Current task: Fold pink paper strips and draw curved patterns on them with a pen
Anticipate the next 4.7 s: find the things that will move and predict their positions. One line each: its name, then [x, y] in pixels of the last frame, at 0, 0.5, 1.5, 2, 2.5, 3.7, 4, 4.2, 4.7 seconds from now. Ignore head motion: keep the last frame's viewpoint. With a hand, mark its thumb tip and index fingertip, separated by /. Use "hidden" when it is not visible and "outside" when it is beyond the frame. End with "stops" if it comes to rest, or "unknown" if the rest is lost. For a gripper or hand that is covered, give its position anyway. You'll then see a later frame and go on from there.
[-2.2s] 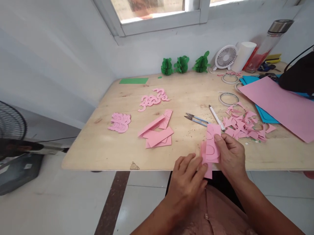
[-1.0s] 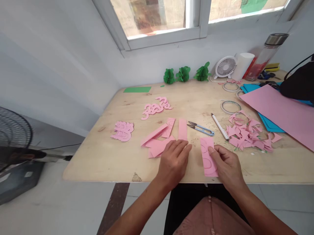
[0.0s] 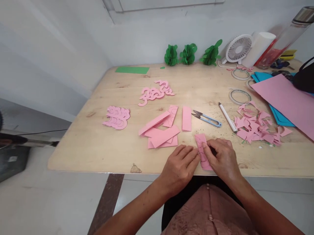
right hand: [204, 144]/[208, 155] [204, 144]/[207, 155] [210, 151]/[204, 147] [208, 156]/[201, 149] [208, 156]/[201, 150] [209, 157]/[200, 150] stops

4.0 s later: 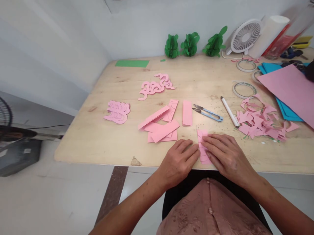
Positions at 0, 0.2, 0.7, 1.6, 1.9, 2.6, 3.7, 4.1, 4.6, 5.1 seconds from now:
left hand: [195, 156]/[201, 153] [195, 156]/[201, 154] [195, 156]/[201, 154] [195, 157]/[201, 154] [195, 157]/[201, 155] [197, 156]/[201, 155] [201, 156]/[202, 157] stops

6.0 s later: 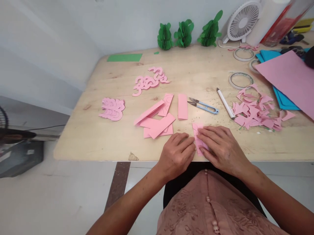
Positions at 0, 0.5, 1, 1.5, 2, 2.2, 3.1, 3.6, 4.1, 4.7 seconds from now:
white pen: [226, 104] [226, 104] [226, 104] [226, 104] [226, 104] [226, 104] [220, 120] [219, 120] [218, 121] [220, 124]
left hand: [194, 150]/[197, 149] [194, 149]/[198, 146] [196, 148]/[199, 138] [196, 150]/[199, 139] [195, 150]/[197, 142] [196, 150]/[197, 141] stops
right hand: [202, 146]/[196, 137] [202, 147]/[196, 137] [202, 147]/[195, 137] [201, 148]/[193, 136] [230, 101]/[221, 103] [227, 99]/[222, 104] [206, 119]/[203, 120] [203, 120]/[202, 122] [202, 122]/[200, 123] [203, 124]/[201, 124]

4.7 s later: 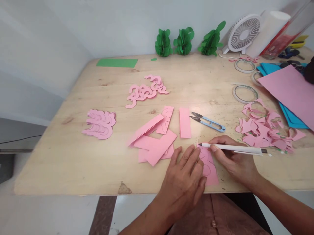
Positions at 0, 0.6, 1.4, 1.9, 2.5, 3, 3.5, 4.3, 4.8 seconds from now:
white pen: [233, 149] [237, 152] [241, 157] [242, 160] [247, 164] [250, 168] [251, 169] [252, 171] [251, 173]
right hand: [212, 146]/[209, 146] [214, 147]/[212, 148] [217, 152]/[215, 152] [218, 153]/[215, 153] [221, 156]/[218, 156] [223, 159]/[220, 158] [224, 159]/[220, 159] [223, 161]/[221, 162] [223, 163]/[222, 164]

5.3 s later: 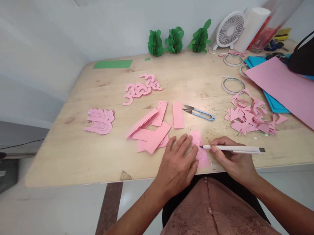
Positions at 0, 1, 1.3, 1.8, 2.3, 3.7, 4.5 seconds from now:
white pen: [233, 149] [236, 151] [238, 152] [240, 155] [243, 157] [231, 184] [239, 187]
right hand: [211, 146]/[210, 149] [215, 148]/[214, 151] [216, 149]/[215, 152] [219, 151]/[217, 155] [220, 153]/[218, 155] [213, 168]/[204, 162] [212, 174]/[208, 174]

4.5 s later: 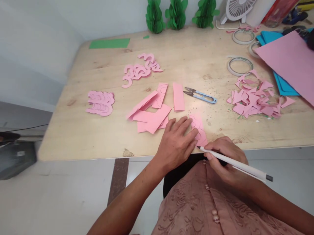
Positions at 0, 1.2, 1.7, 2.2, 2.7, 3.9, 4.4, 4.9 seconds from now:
white pen: [235, 163] [235, 162] [236, 162] [238, 162] [241, 160] [244, 157] [244, 157] [241, 156]
right hand: [209, 152]/[205, 152] [209, 151]/[205, 152] [210, 151]/[206, 151] [212, 149]/[209, 150] [214, 148]/[211, 149] [217, 144]/[214, 145] [218, 143]/[215, 145] [217, 142]/[215, 144]

